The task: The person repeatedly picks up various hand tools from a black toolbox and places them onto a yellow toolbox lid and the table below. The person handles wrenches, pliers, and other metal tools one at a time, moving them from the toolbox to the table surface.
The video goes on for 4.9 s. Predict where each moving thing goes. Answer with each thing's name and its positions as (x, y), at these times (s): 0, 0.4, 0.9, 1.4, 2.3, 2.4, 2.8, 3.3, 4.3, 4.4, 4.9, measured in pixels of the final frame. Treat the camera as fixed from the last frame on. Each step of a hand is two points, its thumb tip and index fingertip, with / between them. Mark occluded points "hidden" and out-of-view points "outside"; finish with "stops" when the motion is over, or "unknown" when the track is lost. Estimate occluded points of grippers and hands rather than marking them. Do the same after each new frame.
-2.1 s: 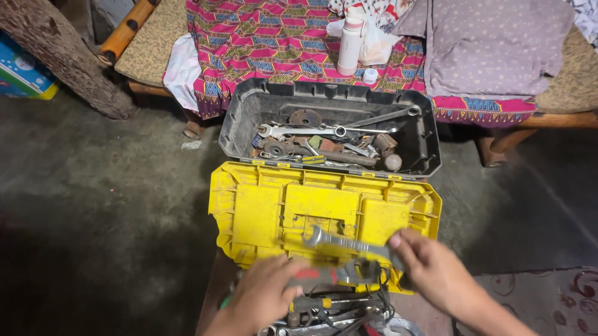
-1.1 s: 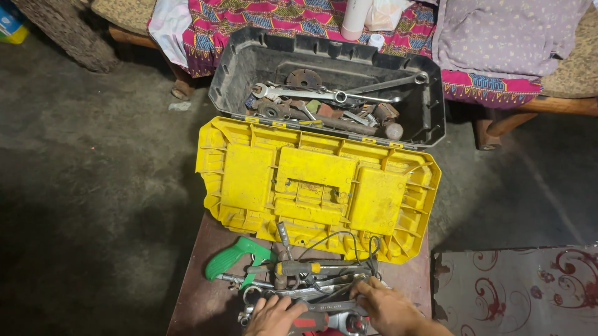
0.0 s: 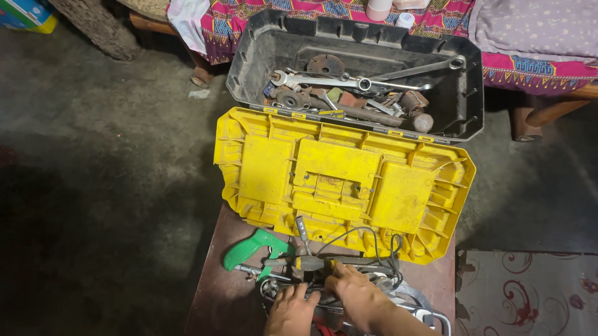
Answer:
left hand: (311, 320)/(316, 292) (310, 315)/(320, 283) (324, 212)/(332, 192) (315, 131)/(324, 113) (323, 106)/(321, 88) (326, 113)/(321, 91) (337, 119)/(327, 116) (327, 120)/(322, 120) (329, 98)/(334, 93) (328, 100)/(332, 96) (327, 100)/(326, 96)
right hand: (345, 316)/(329, 291) (350, 291)/(335, 277) (385, 226)/(369, 215) (389, 144)/(376, 133) (398, 129)/(412, 105) (397, 132)/(412, 103) (396, 135)/(402, 123) (409, 129)/(405, 124) (410, 116)/(428, 109) (410, 118)/(428, 111) (404, 120)/(424, 96)

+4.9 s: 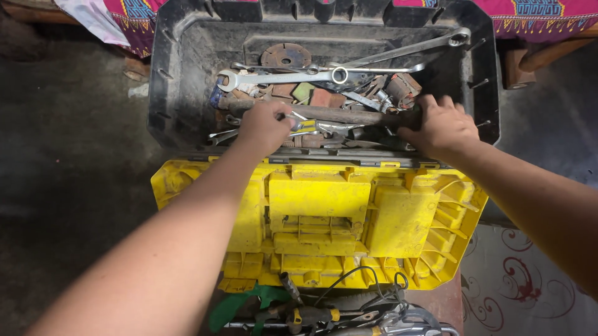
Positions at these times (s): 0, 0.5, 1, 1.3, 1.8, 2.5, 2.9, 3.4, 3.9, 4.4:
small chrome socket: hidden (337, 143) (358, 216) (349, 286) outside hidden hidden hidden hidden hidden
left hand: (293, 122)/(290, 112) (335, 133)/(329, 125) (352, 225)/(348, 197) (342, 307)/(347, 280) outside (305, 324)/(317, 300) (288, 208)/(303, 191) (285, 141)/(295, 132) (291, 142)/(290, 131) (299, 141)/(294, 127)
right hand: (398, 135)/(423, 99) (335, 153)/(335, 132) (351, 242)/(348, 211) (348, 323)/(343, 294) outside outside/(346, 319) (361, 240)/(352, 221) (326, 143)/(329, 124) (305, 150)/(310, 118) (310, 144)/(318, 119)

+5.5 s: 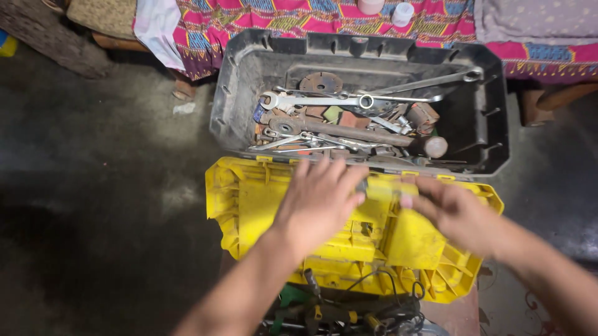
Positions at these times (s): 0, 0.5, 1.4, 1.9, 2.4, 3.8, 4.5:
yellow and black striped screwdriver: (385, 189) outside (336, 329) stops
rusty long-handled hammer: (350, 133) (350, 133) (350, 133) (350, 133) (348, 130) (387, 126) (393, 203)
left hand: (359, 200)/(361, 172) outside (332, 322)/(332, 315) (376, 143)/(379, 137) (360, 146)/(360, 146) (359, 146)/(364, 114) (364, 208)/(359, 185)
right hand: (399, 203)/(392, 182) outside/(387, 324) (397, 276)/(386, 258) (423, 138)/(426, 120) (415, 153)/(420, 131) (470, 125)/(476, 105) (527, 223)/(528, 205)

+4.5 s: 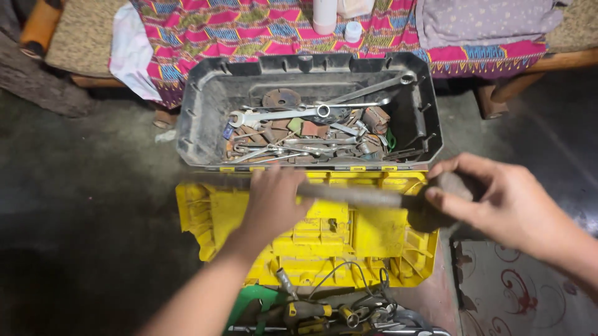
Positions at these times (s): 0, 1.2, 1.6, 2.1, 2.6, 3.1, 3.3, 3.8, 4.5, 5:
rusty long-handled hammer: (332, 193) outside outside outside outside outside outside outside outside outside
left hand: (313, 202)/(307, 182) outside outside outside outside outside outside outside outside outside
right hand: (429, 196)/(433, 183) outside outside/(405, 335) outside/(410, 327) outside/(413, 322) outside/(416, 317) outside/(422, 322) outside/(424, 319) outside/(423, 334) outside/(412, 325)

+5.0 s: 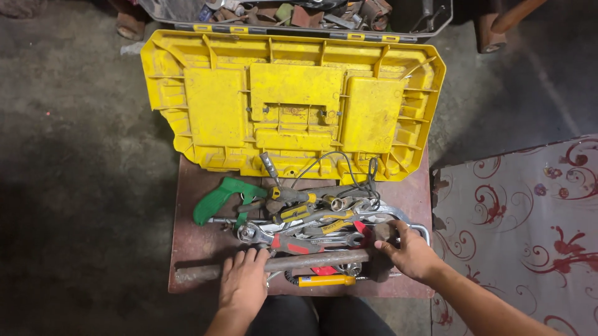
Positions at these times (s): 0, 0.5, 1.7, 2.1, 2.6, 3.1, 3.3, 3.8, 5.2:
rusty long-handled hammer: (292, 263) (295, 268) (291, 271) (292, 277) (284, 273) hidden hidden hidden hidden
left hand: (266, 274)/(265, 259) (256, 285)/(263, 261) (256, 286)/(254, 262) (256, 292)/(256, 260) (238, 278)/(239, 251) (257, 207)/(253, 208) (265, 147)/(259, 149) (269, 27)/(268, 21) (286, 59)/(280, 58)
right hand: (377, 244)/(392, 223) (381, 261)/(397, 234) (380, 292)/(371, 245) (372, 300)/(361, 255) (361, 294)/(379, 249) (367, 230)/(383, 210) (371, 170)/(379, 156) (339, 40)/(341, 36) outside

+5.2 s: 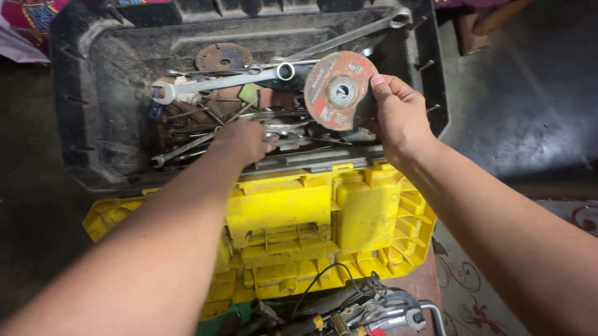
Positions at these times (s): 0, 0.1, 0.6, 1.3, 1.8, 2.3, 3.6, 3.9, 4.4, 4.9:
red and grey grinding disc: (341, 91) (346, 90) (323, 275) (327, 335) (347, 316) (324, 301) stops
rusty orange pipe wrench: hidden hidden (268, 140) (268, 140) (268, 140) (268, 140) (268, 140) (254, 137) (258, 135) (268, 136)
left hand: (269, 150)/(261, 142) (267, 145)/(260, 138) (258, 137)/(256, 132) outside/(291, 319) outside (276, 328)/(281, 300) (217, 148)/(221, 122) (226, 154)/(226, 128) (223, 153)/(228, 140) (227, 149)/(220, 139)
right hand: (377, 76)/(362, 83) (385, 78)/(370, 83) (348, 251)/(336, 251) (348, 323)/(343, 321) (367, 328)/(368, 312) (347, 297)/(340, 289) (281, 152)/(284, 144) (280, 137)/(282, 126) (274, 121)/(291, 139) (286, 128)/(301, 138)

